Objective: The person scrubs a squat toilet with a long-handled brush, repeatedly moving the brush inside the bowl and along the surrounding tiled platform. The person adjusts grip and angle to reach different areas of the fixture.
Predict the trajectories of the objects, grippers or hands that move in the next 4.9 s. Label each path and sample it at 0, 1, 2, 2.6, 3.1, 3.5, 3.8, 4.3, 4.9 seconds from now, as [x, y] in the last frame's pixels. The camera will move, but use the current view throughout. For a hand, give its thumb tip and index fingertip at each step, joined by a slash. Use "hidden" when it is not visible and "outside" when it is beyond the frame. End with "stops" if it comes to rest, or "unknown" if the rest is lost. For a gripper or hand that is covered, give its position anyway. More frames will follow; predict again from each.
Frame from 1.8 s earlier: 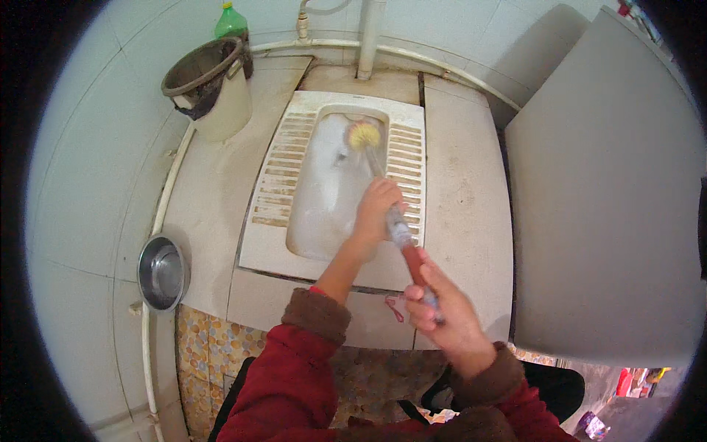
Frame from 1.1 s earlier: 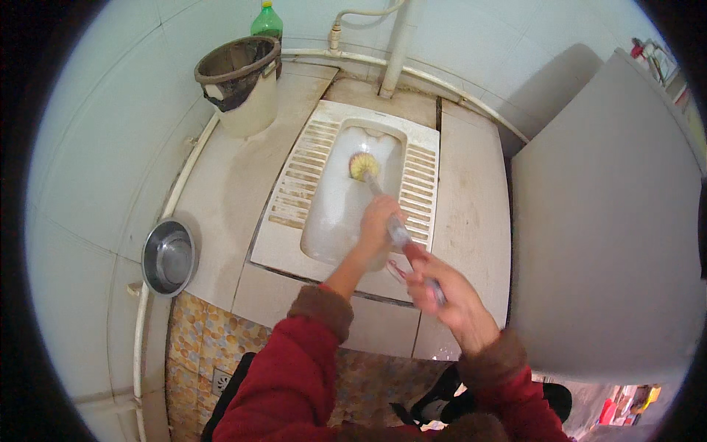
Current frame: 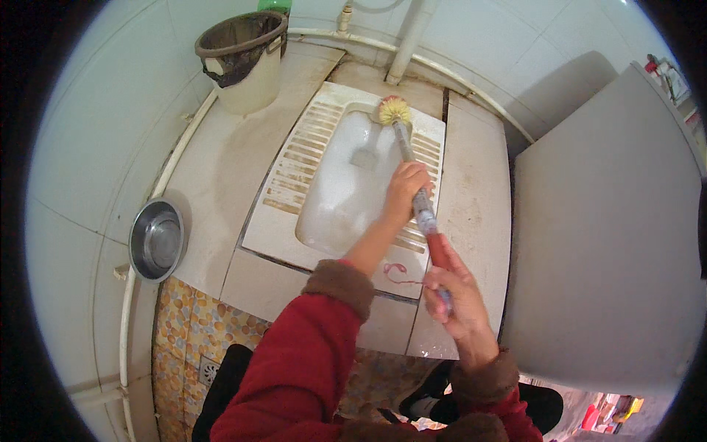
long-handled toilet brush with yellow bristles: [419, 197] [418, 202] [408, 221] [404, 206] [405, 209] [446, 204] [428, 207] [412, 215] [393, 204]
left hand: [425, 186]/[419, 187] [427, 190]/[425, 193] [407, 209]/[408, 205] [412, 194]/[412, 188] [419, 201]/[418, 195] [458, 196]/[456, 189] [440, 196]/[436, 193] [425, 201]/[422, 199] [394, 199]/[396, 192]
right hand: [432, 271]/[438, 237] [425, 278]/[433, 244] [429, 274]/[423, 249] [422, 276]/[423, 246] [411, 274]/[418, 247] [452, 282]/[454, 252] [438, 284]/[441, 254] [413, 292]/[425, 259] [415, 226]/[404, 219]

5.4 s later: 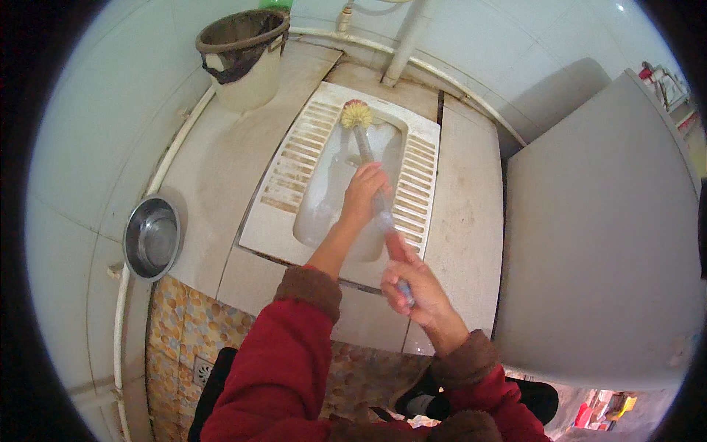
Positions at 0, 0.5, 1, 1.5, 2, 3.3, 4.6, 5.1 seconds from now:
long-handled toilet brush with yellow bristles: [378, 197] [411, 190] [405, 184] [403, 206] [426, 286] [417, 293] [428, 337] [422, 331]
left hand: [391, 189]/[385, 183] [409, 192]/[408, 186] [402, 190]/[404, 179] [404, 202]/[404, 198] [422, 269]/[420, 269] [421, 281]/[415, 278] [404, 314]/[408, 311] [392, 307]/[397, 304]
right hand: [394, 266]/[396, 234] [456, 224]/[455, 206] [442, 192]/[448, 194] [454, 256]/[459, 243] [525, 310]/[529, 312] [528, 314]/[529, 327] [509, 375]/[509, 381] [494, 377]/[496, 382]

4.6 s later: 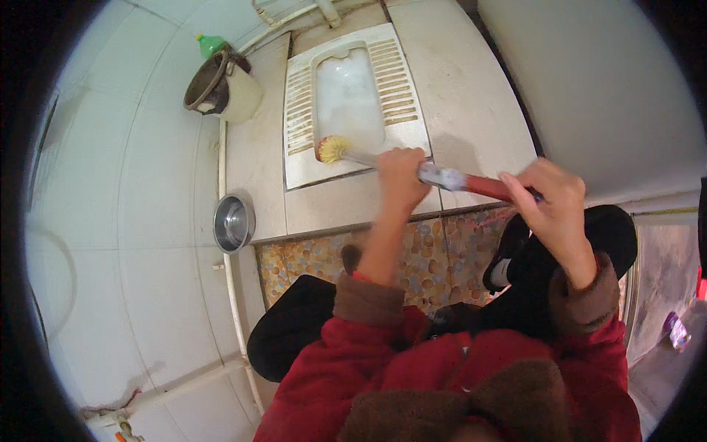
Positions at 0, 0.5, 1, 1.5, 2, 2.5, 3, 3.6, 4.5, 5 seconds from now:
long-handled toilet brush with yellow bristles: [420, 172] [407, 168] [415, 168] [423, 174] [309, 173] [324, 172] [364, 142] [343, 88] [394, 108] [410, 136]
left hand: [420, 172]/[418, 167] [407, 171]/[406, 165] [412, 171]/[409, 167] [420, 170]/[418, 169] [325, 149]/[321, 166] [335, 145]/[335, 163] [390, 141]/[378, 150] [400, 90]/[418, 83] [411, 113]/[379, 102] [422, 137]/[412, 126]
right hand: [499, 172]/[514, 183] [480, 178]/[498, 189] [485, 171]/[502, 182] [501, 181]/[512, 192] [166, 262]/[176, 264] [195, 243]/[208, 245] [322, 218]/[334, 215] [379, 83]/[383, 77] [491, 95]/[480, 73] [486, 129]/[482, 108]

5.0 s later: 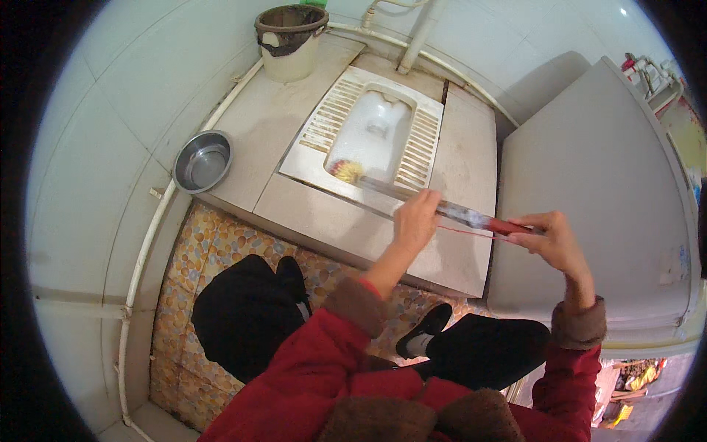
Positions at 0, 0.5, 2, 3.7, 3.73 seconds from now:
long-handled toilet brush with yellow bristles: [435, 206] [438, 216] [393, 129] [413, 159] [416, 154]
left hand: [431, 210]/[433, 198] [434, 211]/[429, 210] [427, 184]/[429, 187] [417, 189]/[408, 161] [417, 189]/[406, 161]
right hand: [506, 236]/[506, 221] [500, 252]/[501, 234] [420, 134]/[432, 131] [480, 192]/[481, 178] [481, 184]/[481, 171]

